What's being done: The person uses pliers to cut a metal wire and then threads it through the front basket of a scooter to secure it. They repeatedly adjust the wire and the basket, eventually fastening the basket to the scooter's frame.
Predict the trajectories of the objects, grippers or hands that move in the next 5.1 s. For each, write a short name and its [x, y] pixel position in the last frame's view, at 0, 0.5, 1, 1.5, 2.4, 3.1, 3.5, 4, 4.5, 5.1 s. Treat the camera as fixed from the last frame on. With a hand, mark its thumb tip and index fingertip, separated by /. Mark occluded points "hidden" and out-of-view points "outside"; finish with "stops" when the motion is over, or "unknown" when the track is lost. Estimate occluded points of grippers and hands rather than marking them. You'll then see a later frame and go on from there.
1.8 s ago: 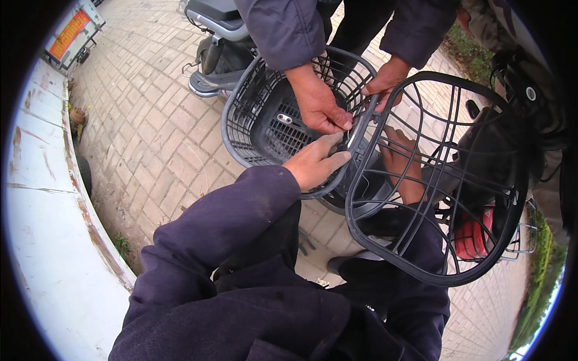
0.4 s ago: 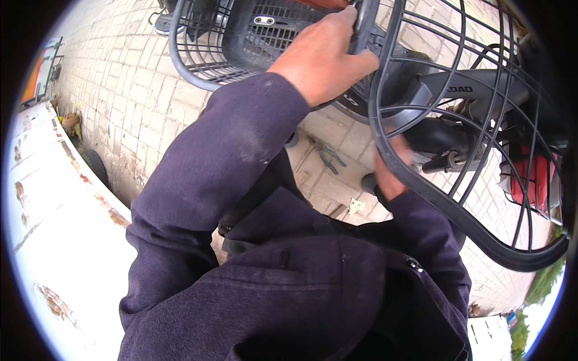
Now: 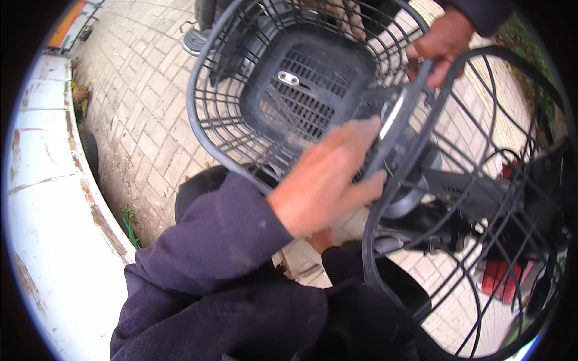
gray scooter basket with hinged lid: [305, 90] [308, 85] [309, 73] [308, 75] [266, 86] stops
green-handled pliers: hidden hidden hidden [342, 307] [339, 179] hidden hidden [101, 254] [162, 132] [138, 179]
left hand: [378, 179]/[375, 120] [393, 186]/[384, 122] [396, 177]/[385, 120] [396, 165]/[387, 120] [398, 221]/[416, 165] [523, 313]/[519, 99] unknown
right hand: [305, 238]/[317, 221] [315, 223]/[325, 211] [313, 221]/[321, 217] [343, 323]/[342, 317] [441, 215]/[446, 161] [514, 154]/[467, 100] unknown

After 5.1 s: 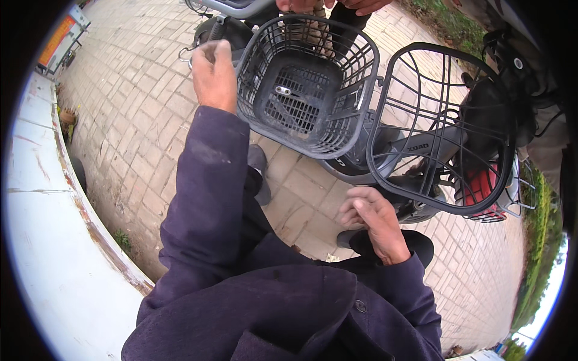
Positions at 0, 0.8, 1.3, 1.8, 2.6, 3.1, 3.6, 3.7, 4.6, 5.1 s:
left hand: [231, 42]/[225, 44] [246, 54]/[240, 49] [230, 62]/[224, 57] [238, 60]/[234, 56] [240, 57]/[235, 53] [240, 60]/[235, 57] [240, 60]/[236, 56] [240, 60]/[236, 57] [243, 59]/[240, 56] [245, 61]/[243, 56]
right hand: [355, 200]/[347, 192] [396, 172]/[394, 156] [403, 178]/[404, 168] [379, 147]/[390, 130] [355, 126]/[361, 132] [358, 131]/[363, 140] [358, 128]/[361, 132] [357, 126]/[360, 131] [359, 127]/[360, 129] [361, 125]/[365, 134]

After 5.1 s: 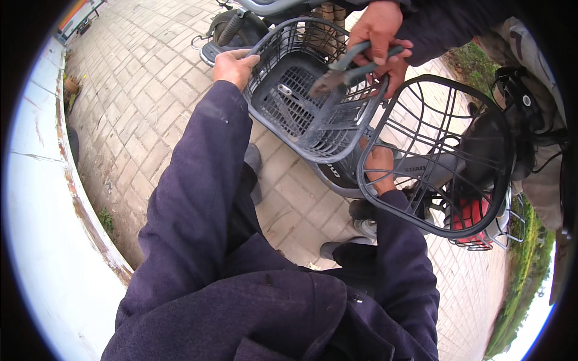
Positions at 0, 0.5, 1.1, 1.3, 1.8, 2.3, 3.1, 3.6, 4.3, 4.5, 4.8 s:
gray scooter basket with hinged lid: [314, 92] [311, 94] [312, 93] [313, 93] [315, 93] [314, 94] [316, 96] [317, 91] [333, 87] [338, 85] [352, 97]
thin metal wire: hidden hidden hidden hidden hidden hidden hidden hidden [371, 149] [377, 150] [383, 158]
left hand: [257, 58]/[255, 53] [257, 59]/[256, 55] [259, 62]/[258, 58] [259, 61]/[258, 58] [261, 62]/[261, 58] [263, 62]/[263, 60] [266, 63]/[264, 64] [258, 63]/[247, 53] [359, 140]/[358, 114] [360, 138]/[360, 116] [363, 138]/[368, 124]
right hand: [361, 140]/[363, 148] [360, 138]/[362, 145] [361, 137]/[362, 145] [362, 137]/[363, 144] [363, 136]/[365, 141] [362, 137]/[363, 144] [363, 138]/[365, 146] [368, 139]/[366, 145] [374, 156]/[370, 153] [382, 156]/[378, 154] [397, 165]/[392, 162]

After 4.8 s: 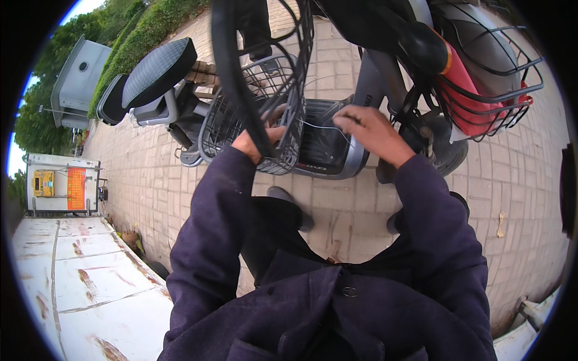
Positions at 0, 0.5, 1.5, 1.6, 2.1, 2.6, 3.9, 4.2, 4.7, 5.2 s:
gray scooter basket with hinged lid: [253, 116] [271, 116] [289, 103] [289, 100] [306, 92] [311, 94] [295, 96] [296, 98] [299, 98] [303, 95]
thin metal wire: [325, 127] [339, 128] [370, 134] [369, 135] [358, 130] [352, 136] [369, 127] [378, 128] stops
left hand: [291, 132]/[294, 112] [315, 131]/[321, 104] [344, 126]/[345, 101] [340, 127]/[342, 100] [330, 123]/[335, 104] [319, 126]/[325, 103] [346, 122]/[344, 103] [359, 123]/[355, 102] [360, 127]/[359, 97] [362, 129]/[354, 91]
right hand: [341, 121]/[341, 120] [373, 111]/[382, 101] [381, 104]/[381, 92] [377, 111]/[380, 97] [384, 122]/[384, 113] [368, 109]/[365, 107] [378, 107]/[378, 94] [381, 108]/[381, 95] [378, 104]/[378, 93] [384, 100]/[380, 90]

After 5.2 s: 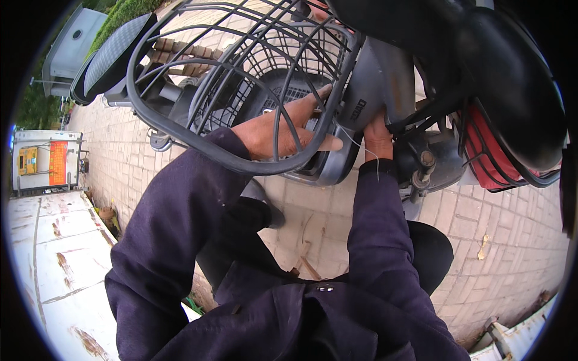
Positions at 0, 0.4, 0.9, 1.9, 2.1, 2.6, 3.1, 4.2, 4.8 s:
gray scooter basket with hinged lid: [271, 90] [272, 93] [267, 100] [261, 104] [261, 104] [267, 104] [270, 104] [282, 96] [280, 100]
thin metal wire: [361, 145] [361, 148] [353, 154] [342, 134] [340, 127] [348, 124] [360, 112] [360, 109] [363, 106]
left hand: [344, 148]/[343, 89] [337, 143]/[345, 89] [328, 144]/[344, 89] [311, 146]/[325, 104] [313, 147]/[321, 104] [323, 144]/[340, 104] [343, 137]/[342, 113] [338, 132]/[339, 97] [341, 135]/[337, 98]
right hand: [381, 99]/[377, 87] [384, 99]/[377, 86] [385, 95]/[381, 86] [350, 144]/[350, 147] [348, 134]/[358, 143] [356, 131]/[370, 146] [367, 119]/[384, 130] [375, 125]/[374, 122] [376, 119]/[362, 129]

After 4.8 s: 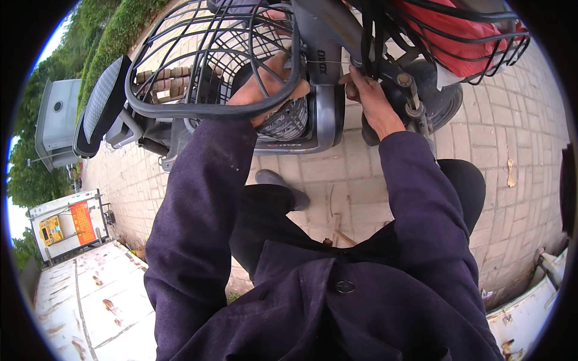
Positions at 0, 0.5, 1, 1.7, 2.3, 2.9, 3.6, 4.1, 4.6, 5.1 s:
gray scooter basket with hinged lid: [251, 79] [251, 78] [250, 77] [247, 83] [246, 85] [240, 88] [242, 88] stops
left hand: [312, 87]/[301, 61] [317, 88]/[305, 67] [316, 90]/[307, 46] [318, 83]/[310, 56] [319, 87]/[312, 55] [320, 88]/[308, 61] [324, 85]/[308, 45] [337, 83]/[322, 40] stops
right hand: [350, 69]/[342, 83] [349, 59]/[345, 56] [353, 59]/[348, 62] [318, 65]/[332, 49] [321, 68]/[334, 44] [332, 55]/[338, 48] [319, 65]/[343, 51] [329, 64]/[345, 52] [329, 67]/[347, 48] [325, 67]/[344, 48]

